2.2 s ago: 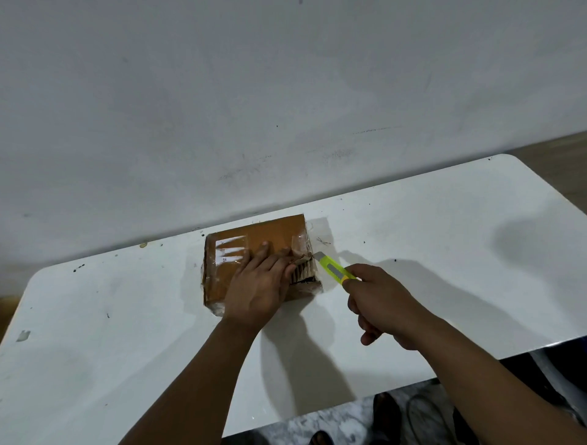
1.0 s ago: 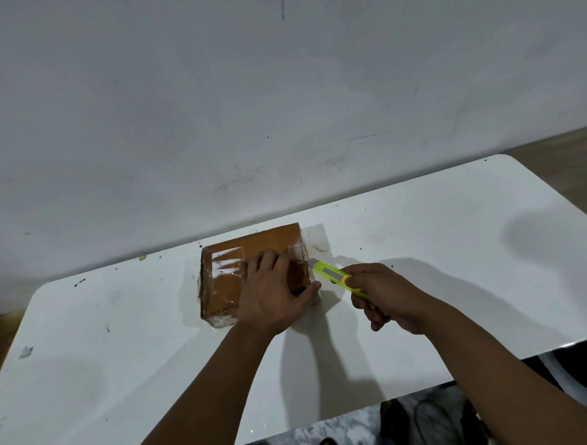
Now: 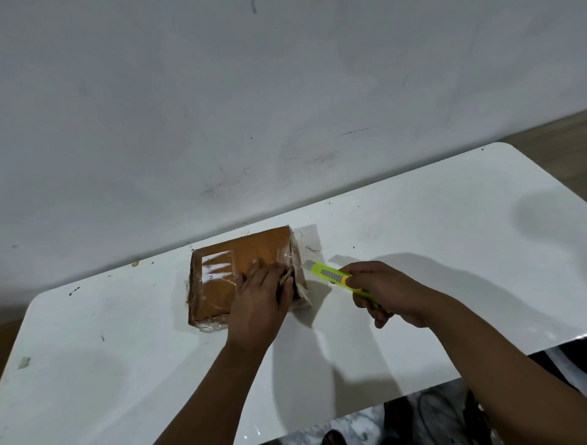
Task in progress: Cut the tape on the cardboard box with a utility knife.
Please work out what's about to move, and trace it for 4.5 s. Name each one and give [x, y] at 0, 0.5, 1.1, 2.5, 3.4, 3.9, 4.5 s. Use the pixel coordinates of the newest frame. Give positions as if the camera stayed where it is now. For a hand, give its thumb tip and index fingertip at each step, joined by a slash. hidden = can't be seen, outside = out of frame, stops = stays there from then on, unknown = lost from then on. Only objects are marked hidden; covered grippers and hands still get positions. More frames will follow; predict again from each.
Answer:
brown cardboard box: [244, 273] [243, 273] [243, 273] [247, 272] [245, 276] [245, 284] [237, 285]
yellow-green utility knife: [337, 278] [316, 255] [311, 259] [310, 285] [316, 277] [322, 254] [286, 271]
left hand: [287, 280]/[282, 275] [285, 279]/[281, 273] [284, 279]/[281, 274] [290, 278]/[286, 271] [216, 288]/[208, 260] [221, 316]/[200, 286] [190, 283]/[189, 262]
right hand: [347, 278]/[332, 280] [325, 262]/[311, 260] [322, 270]/[306, 267] [325, 293]/[314, 298] [319, 282]/[310, 281] [314, 268]/[317, 260] [294, 286]/[280, 277]

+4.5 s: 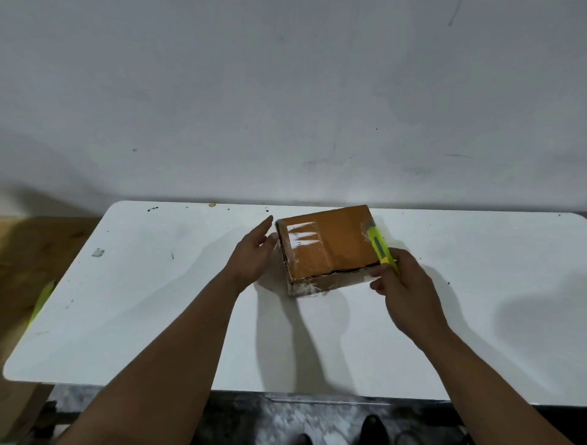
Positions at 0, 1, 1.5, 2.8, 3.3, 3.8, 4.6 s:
brown cardboard box: [330, 248] [340, 252] [340, 255] [332, 237] [330, 239] [333, 236] [336, 232]
yellow-green utility knife: [382, 250] [310, 275] [332, 300] [399, 266] [397, 277] [417, 299] [415, 282]
left hand: [275, 234]/[275, 218] [286, 249]/[279, 254] [285, 246]/[281, 250] [340, 272]/[349, 259] [350, 292]/[364, 268] [341, 287]/[361, 269] [341, 270]/[356, 269]
right hand: [387, 265]/[374, 253] [316, 281]/[305, 271] [347, 310]/[338, 307] [395, 284]/[390, 272] [392, 293]/[387, 282] [415, 304]/[406, 290] [423, 285]/[403, 278]

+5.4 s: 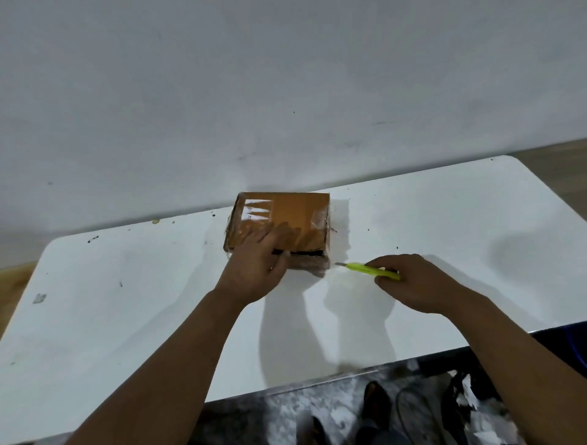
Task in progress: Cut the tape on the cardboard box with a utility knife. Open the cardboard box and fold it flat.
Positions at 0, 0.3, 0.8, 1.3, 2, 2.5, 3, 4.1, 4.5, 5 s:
brown cardboard box: [280, 228] [283, 229] [274, 244] [260, 255] [261, 252] [259, 252] [259, 253] [264, 249] [276, 257] [278, 245]
yellow-green utility knife: [373, 271] [356, 260] [337, 243] [321, 230] [311, 328] [304, 326] [301, 325] [317, 268] [339, 261] [365, 242]
left hand: [284, 252]/[291, 229] [262, 252]/[265, 244] [238, 279]/[258, 264] [260, 296]/[275, 291] [271, 290]/[282, 282] [264, 291]/[284, 281] [271, 288]/[292, 282] [280, 291]/[268, 247] [261, 255]/[259, 228] [184, 245]/[187, 238]
right hand: [379, 276]/[366, 272] [357, 269]/[345, 257] [340, 252]/[339, 229] [325, 239]/[319, 222] [316, 342]/[308, 322] [308, 341]/[301, 319] [306, 341]/[301, 315] [293, 267]/[300, 279] [331, 284]/[332, 281] [371, 263]/[370, 263]

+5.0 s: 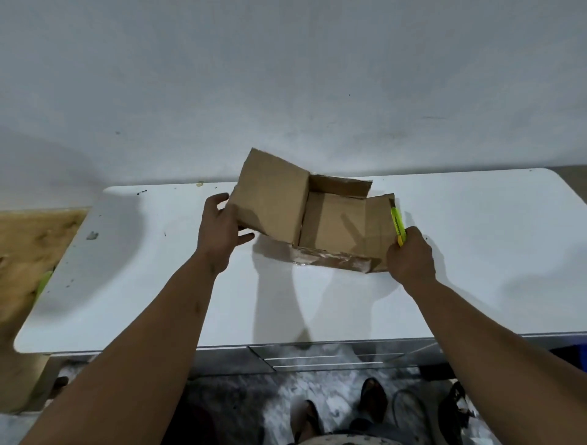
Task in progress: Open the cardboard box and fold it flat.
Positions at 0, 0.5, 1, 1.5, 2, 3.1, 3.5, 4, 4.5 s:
brown cardboard box: [316, 216] [326, 222] [324, 221] [322, 220] [320, 220] [324, 218] [326, 218] [330, 215] [332, 218]
yellow-green utility knife: [398, 226] [405, 218] [376, 262] [363, 269] [356, 266] [347, 266] [347, 271] [359, 253] [405, 197]
left hand: [233, 202]/[234, 198] [294, 251]/[307, 237] [317, 247]/[331, 229] [321, 245]/[334, 225] [320, 247]/[331, 227] [322, 241]/[334, 227] [324, 240]/[334, 226] [328, 241]/[327, 229] [307, 244]/[310, 232]
right hand: [401, 247]/[400, 246] [411, 235]/[414, 233] [375, 279]/[377, 272] [363, 284]/[365, 280] [357, 282]/[359, 283] [348, 295]/[350, 284] [346, 302]/[352, 283] [357, 270]/[358, 271] [401, 221]/[409, 213]

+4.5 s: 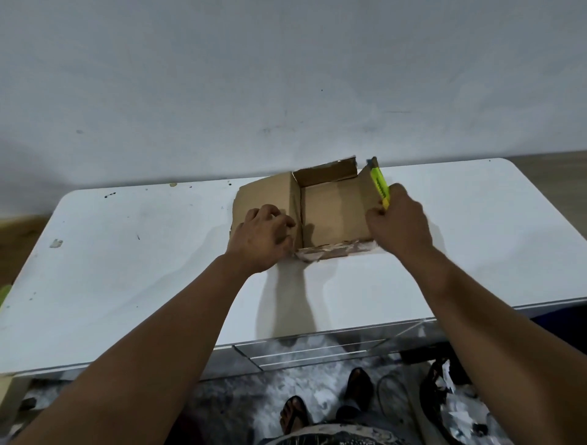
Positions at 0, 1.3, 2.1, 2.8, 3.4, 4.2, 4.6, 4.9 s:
brown cardboard box: [312, 211] [314, 221] [292, 232] [267, 223] stops
yellow-green utility knife: [381, 187] [387, 214] [384, 211] [352, 248] [337, 214] [338, 209] [337, 214] [336, 220]
left hand: [288, 238]/[291, 227] [286, 239]/[292, 217] [247, 222]/[271, 208] [324, 236]/[317, 219] [320, 235]/[314, 235] [320, 236]/[321, 225] [322, 238]/[324, 218] [320, 236]/[320, 218]
right hand: [378, 211]/[385, 203] [362, 227]/[363, 228] [363, 232]/[375, 229] [340, 254]/[341, 258] [350, 217]/[346, 222] [351, 208]/[350, 216] [354, 214]/[351, 218] [350, 223]/[353, 226]

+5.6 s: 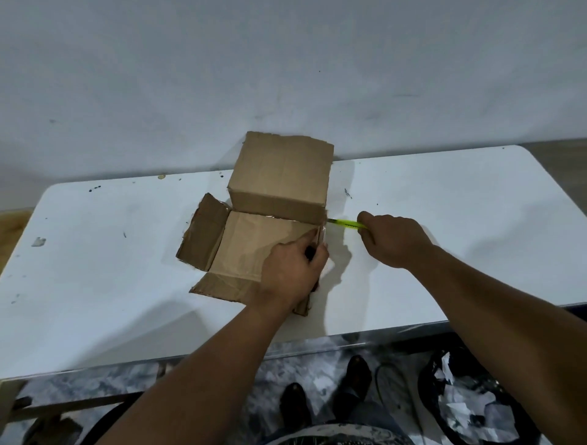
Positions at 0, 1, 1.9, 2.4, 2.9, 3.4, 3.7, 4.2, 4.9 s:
brown cardboard box: [266, 225] [259, 236] [258, 239] [258, 239] [257, 238] [258, 235] [258, 237] [258, 232] [261, 261]
yellow-green utility knife: [349, 224] [375, 235] [384, 233] [380, 220] [373, 211] hidden hidden hidden [380, 234]
left hand: [323, 239]/[320, 231] [288, 266]/[277, 234] [297, 270]/[282, 240] [297, 268]/[281, 239] [291, 266]/[271, 236] [236, 211]/[226, 192] [212, 194]/[193, 184] [208, 206]/[215, 193] [220, 242]/[215, 214]
right hand: [364, 227]/[369, 227] [374, 232]/[364, 239] [379, 238]/[379, 226] [392, 225]/[387, 227] [378, 215]/[377, 211] [312, 173]/[313, 166] [296, 178]/[306, 159] [293, 176]/[295, 156] [310, 240]/[297, 226]

